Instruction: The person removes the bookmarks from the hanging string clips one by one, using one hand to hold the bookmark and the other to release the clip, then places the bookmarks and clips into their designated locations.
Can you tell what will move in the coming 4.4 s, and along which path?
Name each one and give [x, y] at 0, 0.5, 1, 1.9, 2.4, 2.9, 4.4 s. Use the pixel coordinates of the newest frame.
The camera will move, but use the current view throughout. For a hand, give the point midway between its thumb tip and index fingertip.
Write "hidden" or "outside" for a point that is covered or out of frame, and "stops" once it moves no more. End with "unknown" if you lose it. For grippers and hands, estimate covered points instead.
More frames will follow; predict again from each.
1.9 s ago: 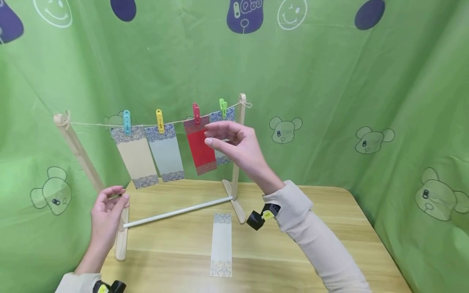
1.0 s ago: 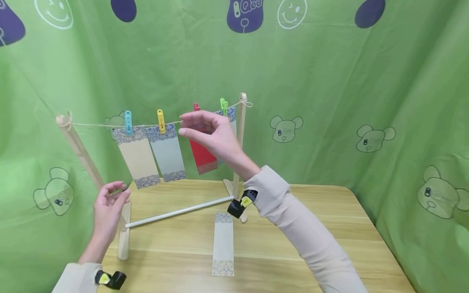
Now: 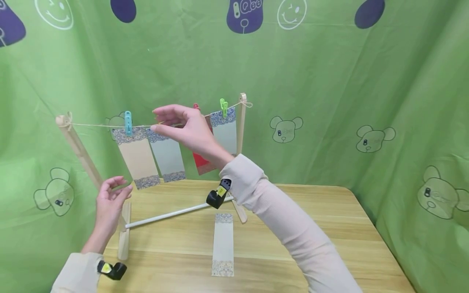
left hand: [141, 182] [144, 180] [144, 180] [150, 183] [153, 185] [149, 188] [142, 188]
right hand: [167, 122] [158, 121] [149, 115] [144, 115] [140, 114] [141, 115] [138, 117]

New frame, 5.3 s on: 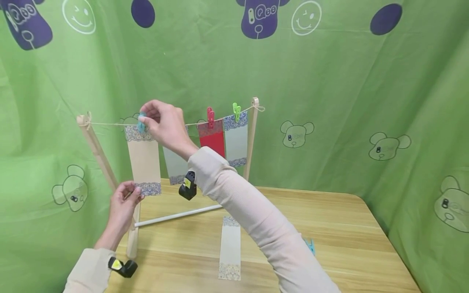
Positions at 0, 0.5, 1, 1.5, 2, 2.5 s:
cream bookmark with patterned ends: [144, 161] [144, 161] [145, 164] [146, 166] [147, 168] [152, 169]
light blue clothespin: [142, 123] [144, 120] [147, 119] [153, 122] [160, 126] [172, 131]
left hand: [154, 185] [154, 187] [155, 190] [156, 192] [157, 194] [162, 195]
right hand: [154, 117] [157, 114] [160, 113] [165, 114] [172, 117] [184, 122]

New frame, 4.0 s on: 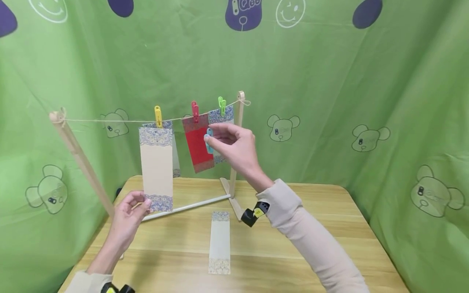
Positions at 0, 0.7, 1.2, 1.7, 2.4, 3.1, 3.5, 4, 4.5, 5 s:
cream bookmark with patterned ends: [157, 170] [173, 176] [181, 181] [192, 186] [195, 196] [195, 208] [198, 216] [207, 230] [208, 232] [211, 232]
light blue clothespin: [210, 142] [227, 152] [244, 162] [262, 170] [283, 184] [301, 200] [309, 209] [310, 216] [311, 220] [313, 225]
left hand: [163, 198] [174, 206] [182, 210] [191, 215] [196, 225] [196, 237] [198, 243] [206, 255] [209, 256] [213, 255]
right hand: [221, 134] [238, 145] [257, 156] [275, 164] [295, 178] [314, 193] [321, 202] [322, 208] [323, 212] [324, 217]

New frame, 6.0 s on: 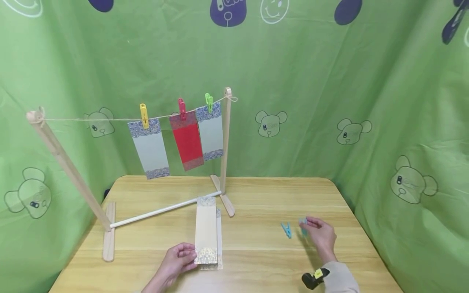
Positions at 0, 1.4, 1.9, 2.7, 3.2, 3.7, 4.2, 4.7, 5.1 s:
cream bookmark with patterned ends: [207, 229] [208, 237] [209, 238] stops
light blue clothespin: [304, 229] [299, 235] [298, 236] [299, 238] [300, 239] [298, 238] [298, 238] [298, 238] hidden
left hand: [209, 250] [210, 255] [210, 255] [207, 257] [204, 256] [200, 250] [193, 241] [190, 235] [185, 231]
right hand: [313, 220] [310, 228] [308, 229] [309, 231] [310, 231] [308, 218] [297, 206] [290, 199] [284, 195]

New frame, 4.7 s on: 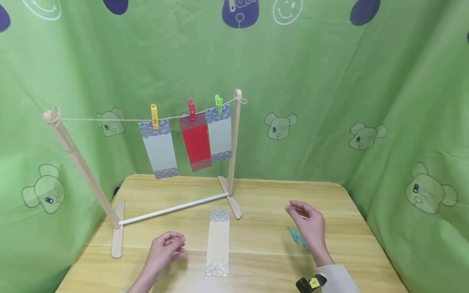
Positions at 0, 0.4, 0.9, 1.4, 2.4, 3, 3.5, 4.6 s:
left hand: [196, 236] [192, 232] [183, 225] [183, 221] [175, 212] [169, 208] [165, 201] [160, 196]
right hand: [299, 204] [293, 199] [288, 194] [280, 187] [266, 178] [256, 170] [250, 163] [238, 153]

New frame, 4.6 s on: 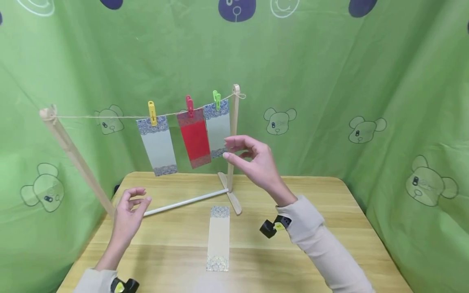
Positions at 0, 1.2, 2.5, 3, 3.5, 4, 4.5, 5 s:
left hand: [160, 193] [159, 184] [157, 178] [161, 174] [163, 171] [166, 171] [168, 172] [169, 174]
right hand: [237, 149] [220, 137] [204, 127] [199, 121] [196, 118] [188, 116] [181, 114] [176, 112]

